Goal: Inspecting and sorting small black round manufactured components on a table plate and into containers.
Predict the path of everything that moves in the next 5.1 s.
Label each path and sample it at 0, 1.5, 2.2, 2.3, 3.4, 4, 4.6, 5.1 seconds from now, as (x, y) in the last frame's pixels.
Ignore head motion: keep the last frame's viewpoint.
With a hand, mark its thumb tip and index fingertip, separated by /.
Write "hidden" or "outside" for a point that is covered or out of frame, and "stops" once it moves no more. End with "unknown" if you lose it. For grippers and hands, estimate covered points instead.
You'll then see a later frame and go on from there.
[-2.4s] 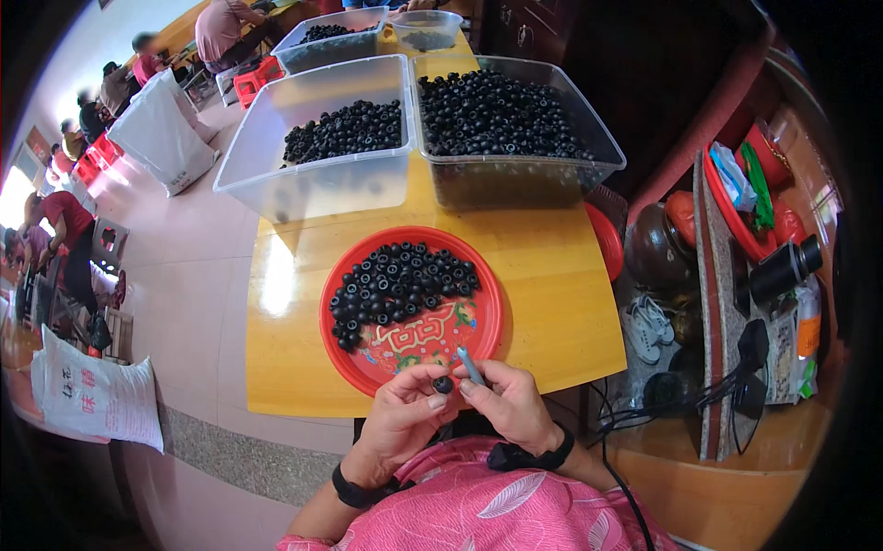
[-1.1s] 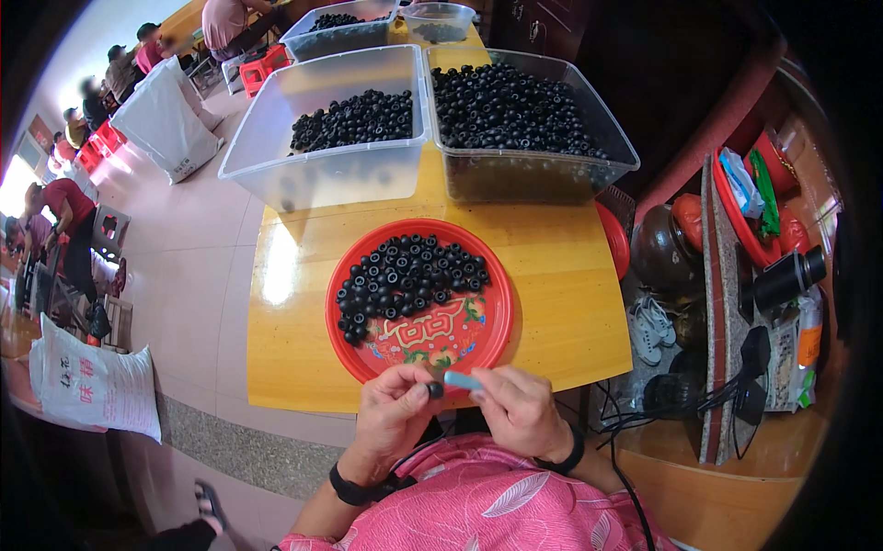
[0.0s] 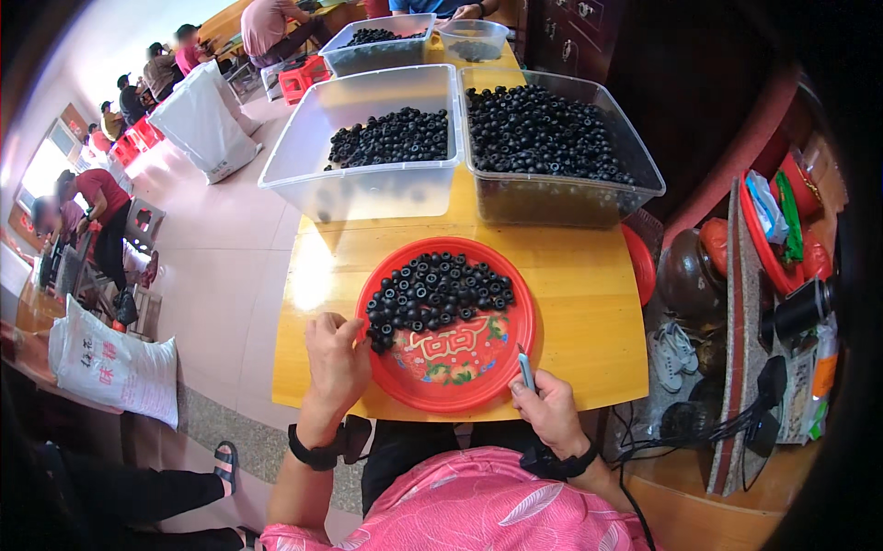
small blue-handled knife: (527, 372) (508, 377) (466, 408) (466, 408) (516, 374) (510, 378) (531, 375) (522, 378)
black round component: hidden (447, 399) (436, 396) (436, 397) (449, 408) (482, 393) hidden hidden
black round component: hidden (395, 357) (395, 357) (395, 357) (395, 357) (395, 357) (411, 372) (426, 384)
left hand: (364, 340)/(362, 326) (454, 408)/(449, 389) (425, 403)/(432, 386) (426, 403)/(432, 386) (441, 413)/(448, 401) (473, 385)/(474, 376) (397, 350)/(396, 338) (427, 392)/(424, 376)
right hand: (515, 386)/(513, 392) (498, 394)/(487, 383) (478, 423)/(475, 393) (478, 423)/(475, 393) (522, 389)/(525, 363) (498, 392)/(492, 391) (517, 389)/(511, 392) (524, 391)/(515, 389)

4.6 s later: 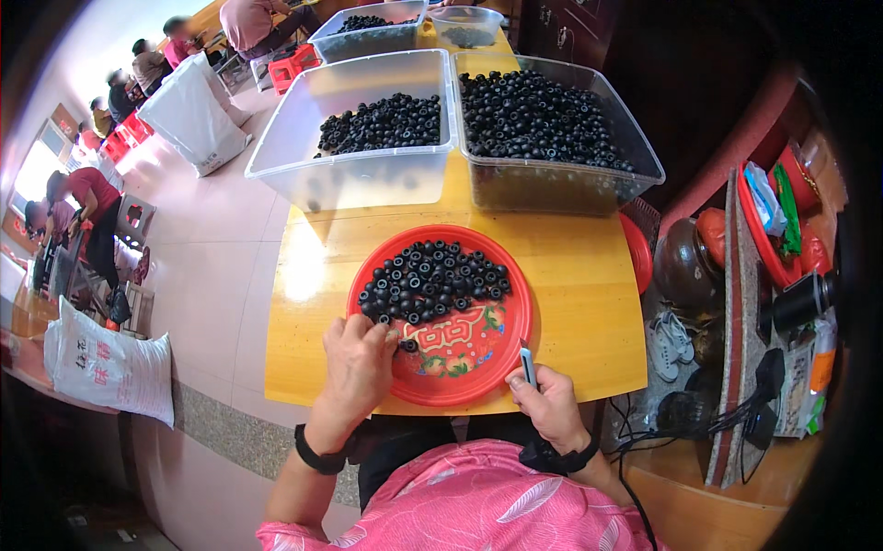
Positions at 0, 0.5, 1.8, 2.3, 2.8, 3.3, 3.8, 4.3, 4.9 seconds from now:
small blue-handled knife: (528, 366) (520, 369) (482, 371) (483, 385) (500, 370) (516, 372) (493, 378) (467, 405) (467, 405)
black round component: (407, 365) (421, 378) (435, 418) (441, 398) (461, 365) hidden hidden hidden hidden
black round component: (410, 346) (410, 346) (410, 346) (410, 346) (419, 353) (426, 360) (432, 365) (433, 388) (436, 393)
left hand: (391, 342)/(390, 329) (423, 385)/(420, 369) (425, 420)/(430, 403) (432, 404)/(436, 388) (446, 358)/(452, 343) (412, 339)/(410, 328) (429, 370)/(428, 356) (419, 394)/(426, 373) (421, 400)/(426, 382)
right hand: (515, 380)/(509, 383) (522, 383)/(513, 381) (500, 388)/(502, 367) (467, 402)/(474, 383) (490, 392)/(482, 382) (509, 389)/(499, 385) (497, 396)/(490, 384) (481, 417)/(485, 395) (482, 419)/(483, 394)

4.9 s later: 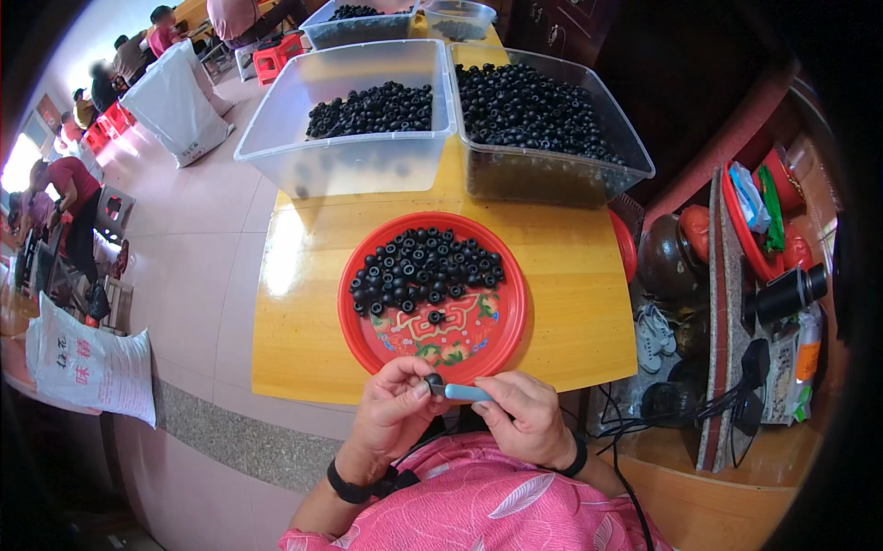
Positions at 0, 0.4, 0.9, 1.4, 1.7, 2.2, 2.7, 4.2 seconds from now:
small blue-handled knife: (466, 393) (466, 392) (465, 398) (487, 366) (477, 368) (491, 362) (481, 389) (517, 353)
black round component: (433, 382) (434, 381) (435, 392) (443, 390) (457, 393) (475, 388) (463, 377) (488, 336)
left hand: (421, 389)/(425, 370) (426, 387)/(429, 370) (424, 404)/(432, 388) (433, 394)/(439, 382) (447, 394)/(451, 380) (460, 389)/(467, 379) (448, 379)/(453, 368) (465, 330)/(473, 316)
right hand: (482, 406)/(483, 381) (483, 408)/(483, 378) (487, 396)/(486, 371) (487, 378)/(489, 358) (462, 391)/(461, 372) (485, 387)/(475, 370) (497, 403)/(492, 373) (508, 371)/(498, 364)

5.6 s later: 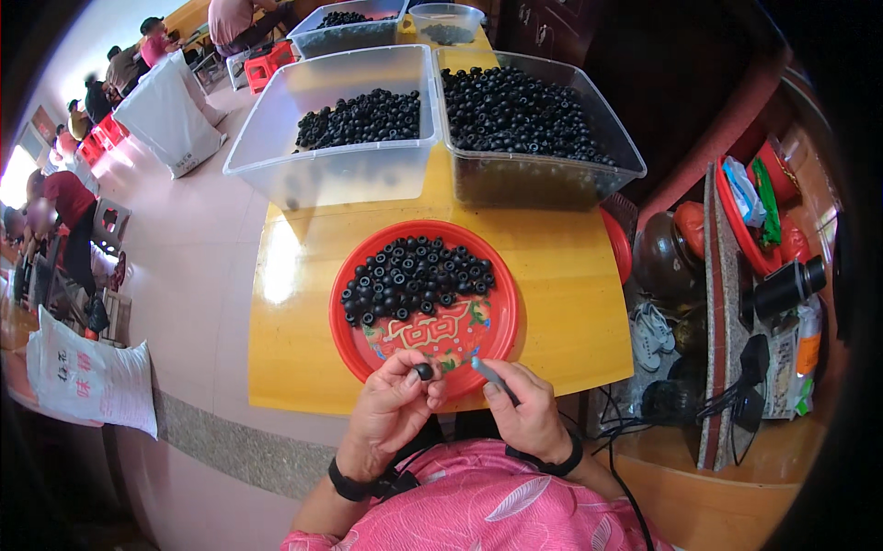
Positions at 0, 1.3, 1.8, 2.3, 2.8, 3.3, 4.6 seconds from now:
small blue-handled knife: (490, 375) (507, 354) (471, 376) (491, 364) (543, 342) stops
black round component: (424, 372) (431, 404) (446, 388) (471, 385) hidden hidden hidden
left hand: (415, 379)/(420, 360) (421, 409)/(431, 393) (434, 391)/(440, 375) (465, 388)/(470, 376) (392, 228)/(393, 214) (413, 294)/(409, 280) (443, 370)/(448, 362)
right hand: (489, 385)/(490, 361) (508, 369)/(510, 348) (464, 391)/(460, 376) (483, 388)/(474, 378) (530, 354)/(522, 359) stops

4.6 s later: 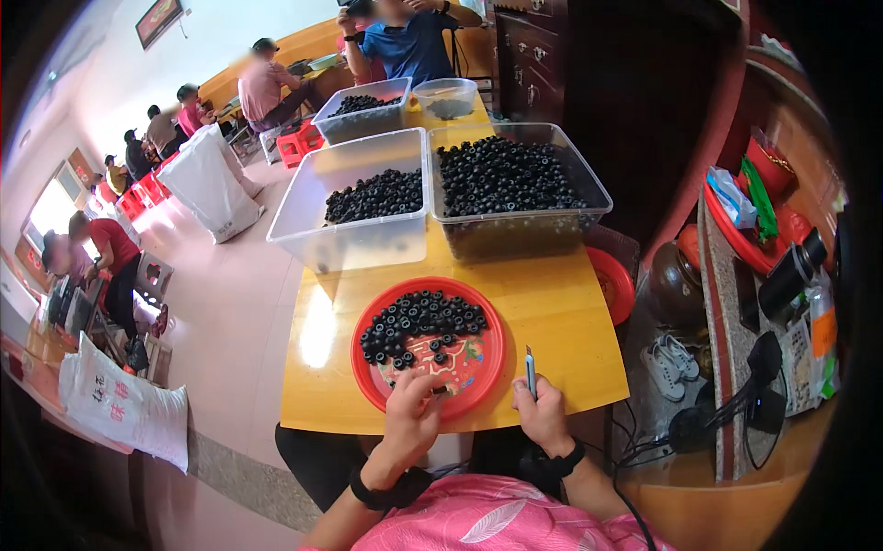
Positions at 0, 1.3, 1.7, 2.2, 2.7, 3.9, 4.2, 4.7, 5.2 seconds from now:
small blue-handled knife: (531, 375) (443, 396) (444, 397) (496, 365) (458, 382) (481, 396) (478, 397) (462, 400) (452, 402)
black round component: (439, 391) (420, 385) (420, 387) (420, 411) (439, 396) hidden hidden hidden hidden
black round component: hidden hidden hidden (389, 379) (389, 379) (417, 387) (421, 389) stops
left hand: (441, 395)/(443, 387) (408, 383)/(417, 378) (409, 386)/(416, 379) (407, 411)/(425, 406) (427, 396)/(438, 391) (400, 399)/(396, 386) (421, 400)/(416, 387) (419, 391)/(424, 383) (417, 396)/(423, 386)
right hand: (517, 384)/(516, 386) (457, 411)/(452, 379) (457, 412)/(451, 379) (506, 380)/(504, 356) (440, 399)/(441, 385) (475, 409)/(471, 405) (471, 410)/(469, 406) (468, 410)/(470, 392) (463, 414)/(463, 390)

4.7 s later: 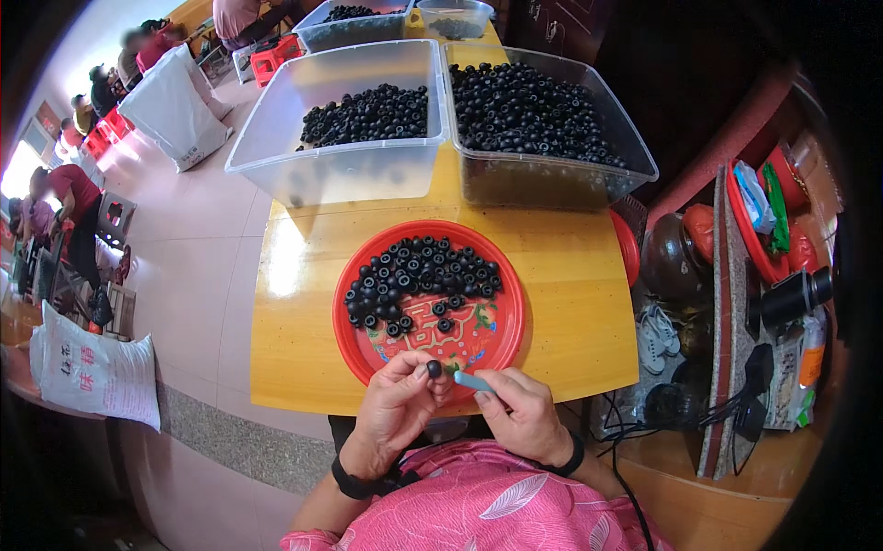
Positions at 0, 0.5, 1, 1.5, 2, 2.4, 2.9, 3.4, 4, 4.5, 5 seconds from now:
small blue-handled knife: (473, 383) (463, 387) (462, 393) (490, 377) (477, 369) (512, 361) (512, 363) (503, 361) (480, 370) (477, 378) (460, 386)
black round component: (433, 368) (434, 376) (437, 386) (441, 392) (458, 394) (402, 136) hidden hidden hidden hidden hidden
black round component: (406, 324) (406, 324) (406, 324) (406, 324) (406, 324) (406, 324) hidden hidden (450, 382) (431, 376) (431, 377)
left hand: (424, 373)/(430, 363) (422, 380)/(429, 366) (423, 386)/(434, 374) (430, 395)/(439, 382) (443, 392)/(454, 382) (368, 199)/(390, 184) (409, 332)/(412, 323) (454, 365)/(447, 346) (452, 393)/(450, 375) (419, 381)/(425, 365) (417, 381)/(421, 366)
right hand: (481, 395)/(483, 373) (475, 400)/(478, 373) (477, 404)/(478, 376) (478, 386)/(478, 370) (467, 392)/(457, 378) (502, 382)/(492, 374) (505, 382)/(499, 379) (494, 381)/(489, 373) (476, 389)/(472, 381) (481, 389)/(485, 373) (474, 400)/(479, 380)

